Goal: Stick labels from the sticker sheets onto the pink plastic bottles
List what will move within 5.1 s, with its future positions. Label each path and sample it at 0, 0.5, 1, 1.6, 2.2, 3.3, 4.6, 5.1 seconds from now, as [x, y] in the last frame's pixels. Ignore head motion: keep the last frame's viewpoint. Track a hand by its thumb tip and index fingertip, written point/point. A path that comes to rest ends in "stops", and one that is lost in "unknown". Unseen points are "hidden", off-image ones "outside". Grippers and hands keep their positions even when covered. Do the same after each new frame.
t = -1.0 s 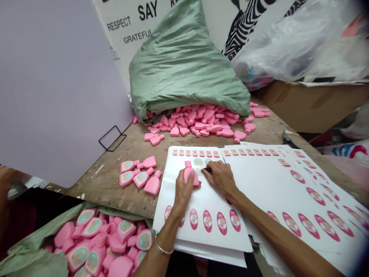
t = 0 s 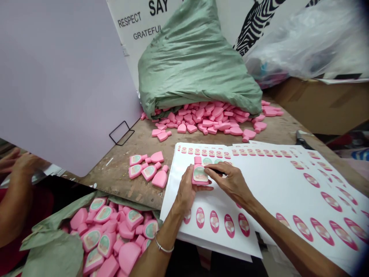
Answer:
pink plastic bottle: [200, 173] [195, 182] [151, 176] [146, 186] stops
pink plastic bottle: hidden hidden hidden [211, 180] [218, 177] [216, 176] [213, 180] [161, 168]
black tweezers: [217, 172] [218, 157] [226, 164] [239, 174] [236, 173] [242, 170] [237, 163] [229, 140]
green label sticker: hidden hidden [221, 172] [221, 172] [223, 174] [226, 170] [212, 181] hidden
left hand: [195, 166]/[203, 167] [198, 181]/[200, 177] [154, 177]/[151, 164] [217, 173]/[216, 173] [224, 170]/[221, 172] [209, 164]/[219, 170] [226, 187]/[222, 174] [167, 167]/[162, 163]
right hand: [207, 171]/[204, 169] [208, 160]/[209, 152] [236, 132]/[237, 128] [228, 175]/[225, 178] [231, 171]/[232, 174] [234, 168]/[232, 170] [219, 170]/[224, 155] [223, 143]/[221, 138]

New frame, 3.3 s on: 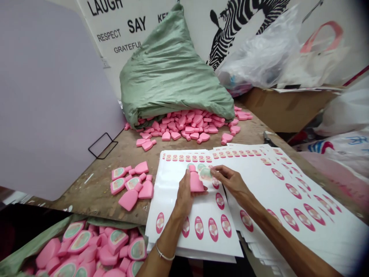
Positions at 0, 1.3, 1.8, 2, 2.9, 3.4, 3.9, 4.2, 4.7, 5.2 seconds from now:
pink plastic bottle: [195, 181] [189, 185] [143, 177] [134, 174] stops
pink plastic bottle: hidden hidden hidden [193, 133] [198, 168] [199, 168] [195, 166] [195, 167] stops
black tweezers: [219, 172] [213, 166] [208, 144] [197, 139] [211, 161] [213, 166] [213, 163] [222, 162] [216, 170] [214, 169]
green label sticker: [206, 174] [191, 187] hidden hidden hidden hidden hidden hidden hidden hidden
green label sticker: [203, 168] [203, 168] [203, 168] [203, 168] [203, 168] [203, 168] [203, 165] [206, 162] [197, 171] [196, 171]
left hand: [189, 170]/[199, 174] [202, 191]/[200, 179] [149, 177]/[145, 174] [138, 176]/[133, 169] [204, 164]/[200, 166] [201, 162]/[199, 164] [197, 160]/[196, 162] [190, 158]/[200, 163] [188, 160]/[204, 167] [186, 159]/[203, 165]
right hand: [211, 171]/[211, 173] [198, 175]/[202, 160] [204, 148]/[201, 144] [201, 141]/[197, 139] [210, 162]/[210, 163] [209, 165]/[211, 166] [208, 163]/[213, 164] [213, 160]/[214, 162] [204, 169]/[202, 167] [203, 168]/[202, 167]

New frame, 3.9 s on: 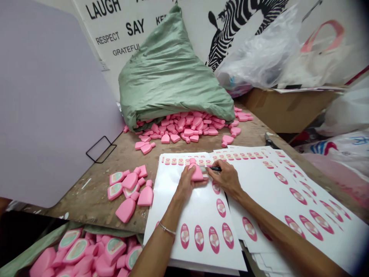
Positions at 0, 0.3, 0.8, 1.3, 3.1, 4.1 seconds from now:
pink plastic bottle: [195, 172] [195, 172] [197, 176] [196, 175] [148, 179] [143, 185]
pink plastic bottle: hidden hidden hidden hidden [188, 142] [180, 188]
black tweezers: [214, 168] [224, 167] [217, 176] [215, 175] [194, 143] [207, 166]
green label sticker: [204, 169] [206, 166] [198, 176] [197, 176] [150, 179] [142, 184]
left hand: [197, 165]/[197, 166] [190, 162]/[201, 168] [188, 166]/[205, 173] [186, 165]/[203, 170] [150, 170]/[149, 170] [188, 181]/[189, 184]
right hand: [210, 167]/[214, 168] [214, 165]/[215, 166] [205, 175]/[203, 173] [204, 173]/[203, 172] [190, 145]/[194, 141] [201, 169]/[198, 170]

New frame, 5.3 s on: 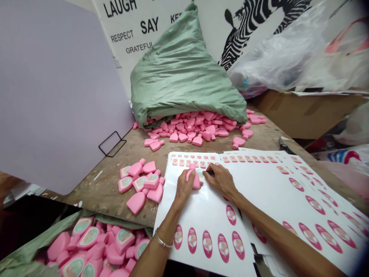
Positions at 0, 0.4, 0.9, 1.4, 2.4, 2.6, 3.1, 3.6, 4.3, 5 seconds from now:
pink plastic bottle: [193, 178] [192, 175] [194, 172] [192, 173] [186, 194] [144, 181] [135, 176] stops
pink plastic bottle: hidden hidden hidden hidden hidden hidden [196, 139] [195, 178] [193, 192] [190, 193]
black tweezers: [210, 172] [211, 170] [214, 173] [211, 174] [206, 167] [204, 165] [202, 169] [199, 173] [234, 191] [329, 190]
white sticker sheet: [203, 208] [203, 208] [203, 208] [203, 208] [203, 208] [203, 208] [203, 208] [203, 208] [200, 202] [275, 196]
green label sticker: [200, 174] [199, 170] [195, 173] [192, 174] [185, 194] [145, 182] [135, 175] stops
left hand: [197, 168]/[196, 170] [193, 166]/[194, 168] [182, 162]/[197, 167] [181, 163]/[196, 168] [188, 193]/[188, 183] [151, 176]/[153, 176] [133, 169]/[129, 165] unknown
right hand: [207, 170]/[208, 170] [204, 169]/[209, 170] [202, 170]/[199, 169] [199, 172]/[196, 170] [195, 171]/[198, 160] [196, 166]/[199, 163] [191, 138]/[200, 137] [193, 182]/[194, 166] [229, 192]/[236, 196] [304, 186]/[305, 189]

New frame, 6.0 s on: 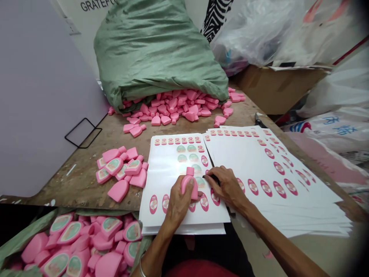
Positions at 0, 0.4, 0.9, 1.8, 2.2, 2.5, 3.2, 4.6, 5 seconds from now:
pink plastic bottle: [190, 185] [189, 184] [189, 184] [189, 184] [188, 184] [188, 184] [187, 184] [113, 167] hidden
black tweezers: [213, 178] [211, 176] [212, 178] [211, 180] [213, 183] [208, 186] [204, 184] [139, 160] [105, 218]
green label sticker: [200, 183] [200, 183] [200, 183] [199, 183] [194, 183] [189, 186] [188, 184] [113, 167] hidden
bunch of labelled pink bottles: [122, 172] [122, 172] [122, 172] [122, 172] [122, 172] [122, 172] [122, 172] [120, 172] [80, 241]
right hand: [207, 176]/[208, 177] [206, 176]/[207, 178] [207, 177]/[209, 177] [205, 181]/[209, 181] [203, 183]/[200, 176] [197, 186]/[195, 182] [197, 185]/[197, 177] [140, 176]/[135, 153] [110, 239]/[100, 202]

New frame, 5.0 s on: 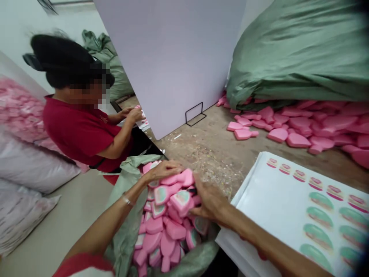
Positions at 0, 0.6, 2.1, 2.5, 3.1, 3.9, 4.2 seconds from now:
pink plastic bottle: hidden hidden hidden hidden [359, 205] [319, 257] [271, 270]
black tweezers: [193, 190] [173, 215] outside outside outside outside outside
bunch of labelled pink bottles: [175, 190] [152, 214] hidden hidden hidden hidden hidden
heap of plain pink bottles: [306, 127] [306, 127] [306, 127] [326, 131] [343, 146] [367, 149] [367, 149]
right hand: [192, 210]/[193, 174] [174, 225]/[171, 200] outside outside outside outside outside

